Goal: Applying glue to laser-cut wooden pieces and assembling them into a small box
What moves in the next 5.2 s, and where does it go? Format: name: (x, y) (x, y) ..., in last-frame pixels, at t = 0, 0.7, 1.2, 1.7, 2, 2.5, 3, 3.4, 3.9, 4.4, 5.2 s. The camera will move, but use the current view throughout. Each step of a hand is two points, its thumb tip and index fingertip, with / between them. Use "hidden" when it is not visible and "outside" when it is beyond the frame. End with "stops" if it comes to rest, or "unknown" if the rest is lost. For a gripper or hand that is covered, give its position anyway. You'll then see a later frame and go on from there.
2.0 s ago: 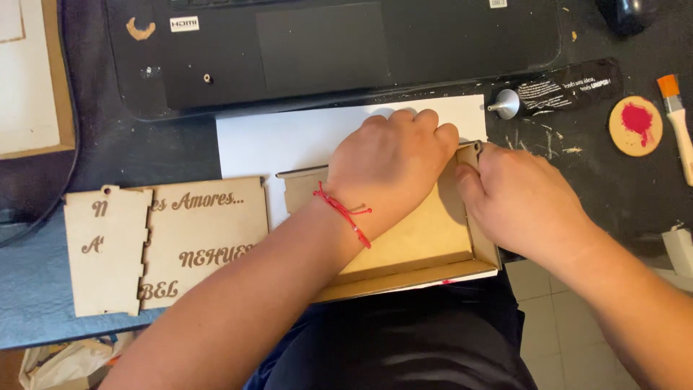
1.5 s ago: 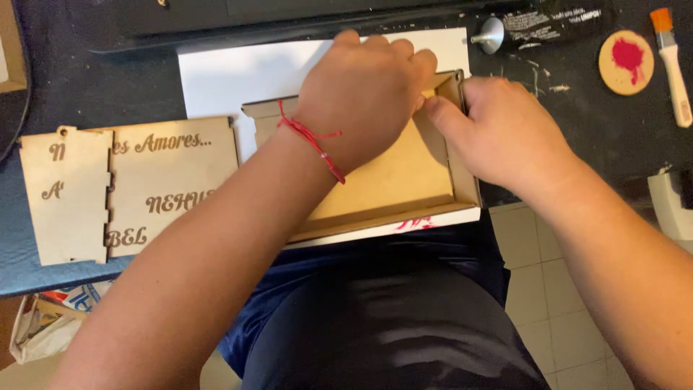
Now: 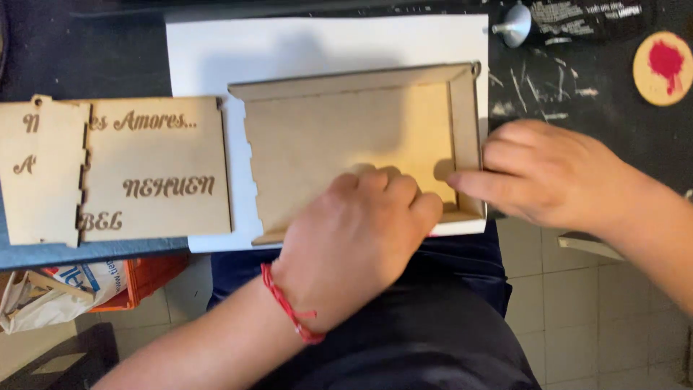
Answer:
partly assembled wooden box: (360, 154) (360, 146) (364, 143) (367, 148) (374, 162) (379, 169) (381, 171) (378, 175) (372, 163) (373, 165) (375, 144)
black Unipox glue tube: (579, 21) (579, 21) (579, 21) (579, 21) (579, 21) (639, 27) outside (599, 215) (511, 202) (534, 258) (526, 194)
left hand: (418, 219)/(415, 219) (408, 211)/(411, 215) (406, 211)/(410, 210) (433, 248)/(402, 224) (459, 243)/(405, 203) (413, 174)/(372, 154) (497, 221)/(449, 160) (480, 204)/(425, 173) (453, 105)/(426, 100) (518, 170)/(501, 200) (377, 86)/(400, 90)
right hand: (477, 185)/(458, 174) (483, 145)/(469, 131) (491, 134)/(466, 111) (549, 111)/(533, 64) (555, 48)/outside (636, 48)/(634, 22) outside (569, 197)/(556, 181) (542, 165)/(485, 170) (544, 179)/(550, 139) (509, 136)/(491, 115)

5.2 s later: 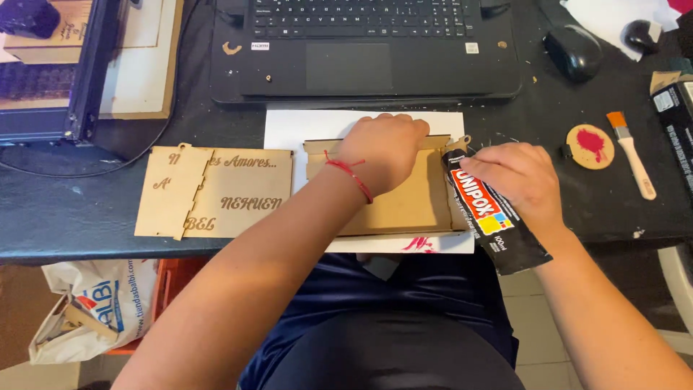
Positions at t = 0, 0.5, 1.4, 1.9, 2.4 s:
black Unipox glue tube: (487, 208) (491, 190) (475, 195) (471, 190) (478, 192)
left hand: (392, 148)/(406, 153) (394, 150)/(413, 152) (408, 151)/(421, 151) (411, 154)/(425, 152) (411, 153)/(424, 157)
right hand: (476, 176)/(463, 164) (466, 173)/(465, 158) (465, 170)/(464, 159) (457, 165)/(456, 161) (466, 161)/(467, 159)

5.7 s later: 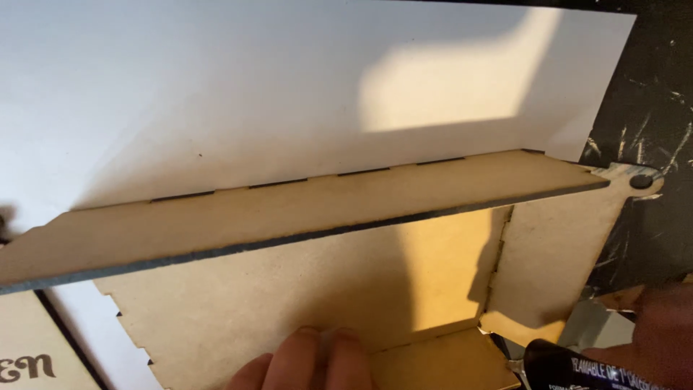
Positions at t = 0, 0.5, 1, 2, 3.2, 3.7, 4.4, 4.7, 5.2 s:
partly assembled wooden box: (346, 276) (328, 302) (358, 364) (344, 298) (337, 301) (337, 302) (328, 293) (330, 335) (341, 332)
left hand: (352, 316)/(354, 326) outside outside outside/(389, 318) (380, 221)/(412, 206) (411, 223)/(424, 209) outside/(518, 380) outside outside

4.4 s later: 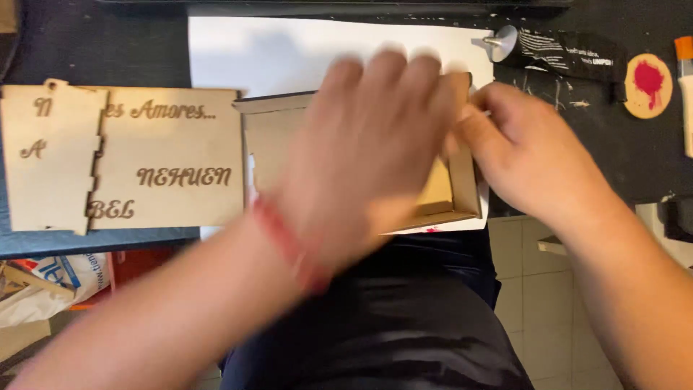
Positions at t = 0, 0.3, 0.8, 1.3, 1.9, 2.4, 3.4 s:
partly assembled wooden box: (363, 160) (364, 157) (370, 150) (358, 156) (350, 155) (351, 158) (402, 138)
left hand: (432, 136)/(438, 111) (417, 227)/(417, 227) (414, 226)/(410, 229) (408, 226)/(409, 235) (416, 221)/(412, 222) (402, 219)/(407, 227) (378, 223)/(392, 223)
right hand: (463, 111)/(477, 136) (502, 195)/(466, 176) (480, 167)/(468, 172) (485, 162)/(459, 172) (473, 168)/(453, 176) (465, 198)/(457, 182) (542, 155)/(512, 143)

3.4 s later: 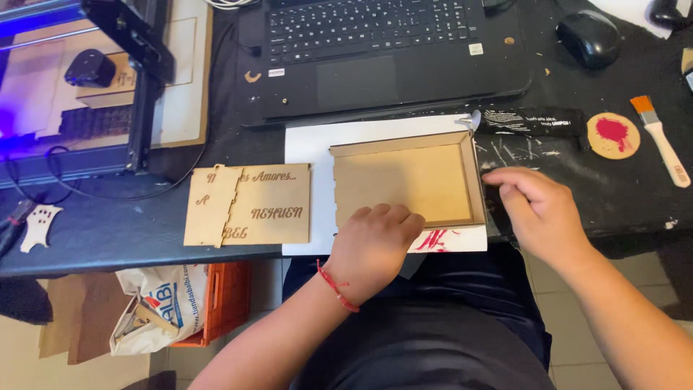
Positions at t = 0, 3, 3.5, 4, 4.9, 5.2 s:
partly assembled wooden box: (406, 182) (419, 179) (419, 171) (420, 175) (409, 187) (411, 188)
left hand: (396, 239)/(405, 238) (420, 147)/(429, 144) (420, 147)/(431, 144) (421, 145)/(429, 143) (412, 144)/(422, 142) (428, 150)/(424, 145)

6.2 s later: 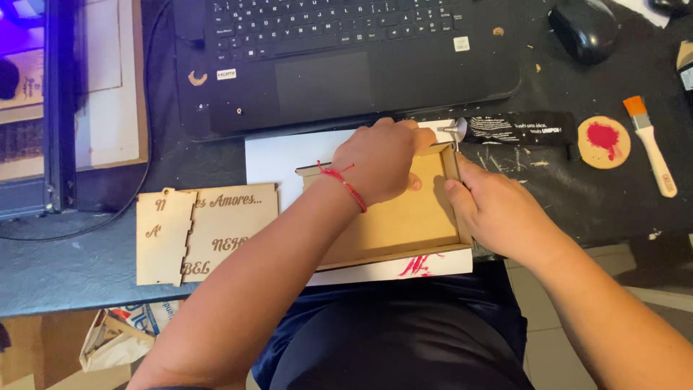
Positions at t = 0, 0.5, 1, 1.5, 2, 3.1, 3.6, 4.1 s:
partly assembled wooden box: (390, 208) (390, 206) (389, 202) (392, 195) (386, 208) (377, 196) (377, 200) (376, 204)
left hand: (422, 188)/(417, 153) (416, 191)/(425, 152) (415, 191)/(429, 144) (416, 191)/(437, 142) (396, 211)/(401, 158) (388, 250)/(389, 255) (389, 260)/(392, 257) (395, 275)/(399, 249)
right hand: (445, 180)/(448, 172) (446, 188)/(440, 169) (443, 191)/(438, 163) (447, 179)/(442, 164) (456, 190)/(446, 158) (433, 217)/(407, 221) (430, 216)/(405, 216) (425, 223)/(406, 216)

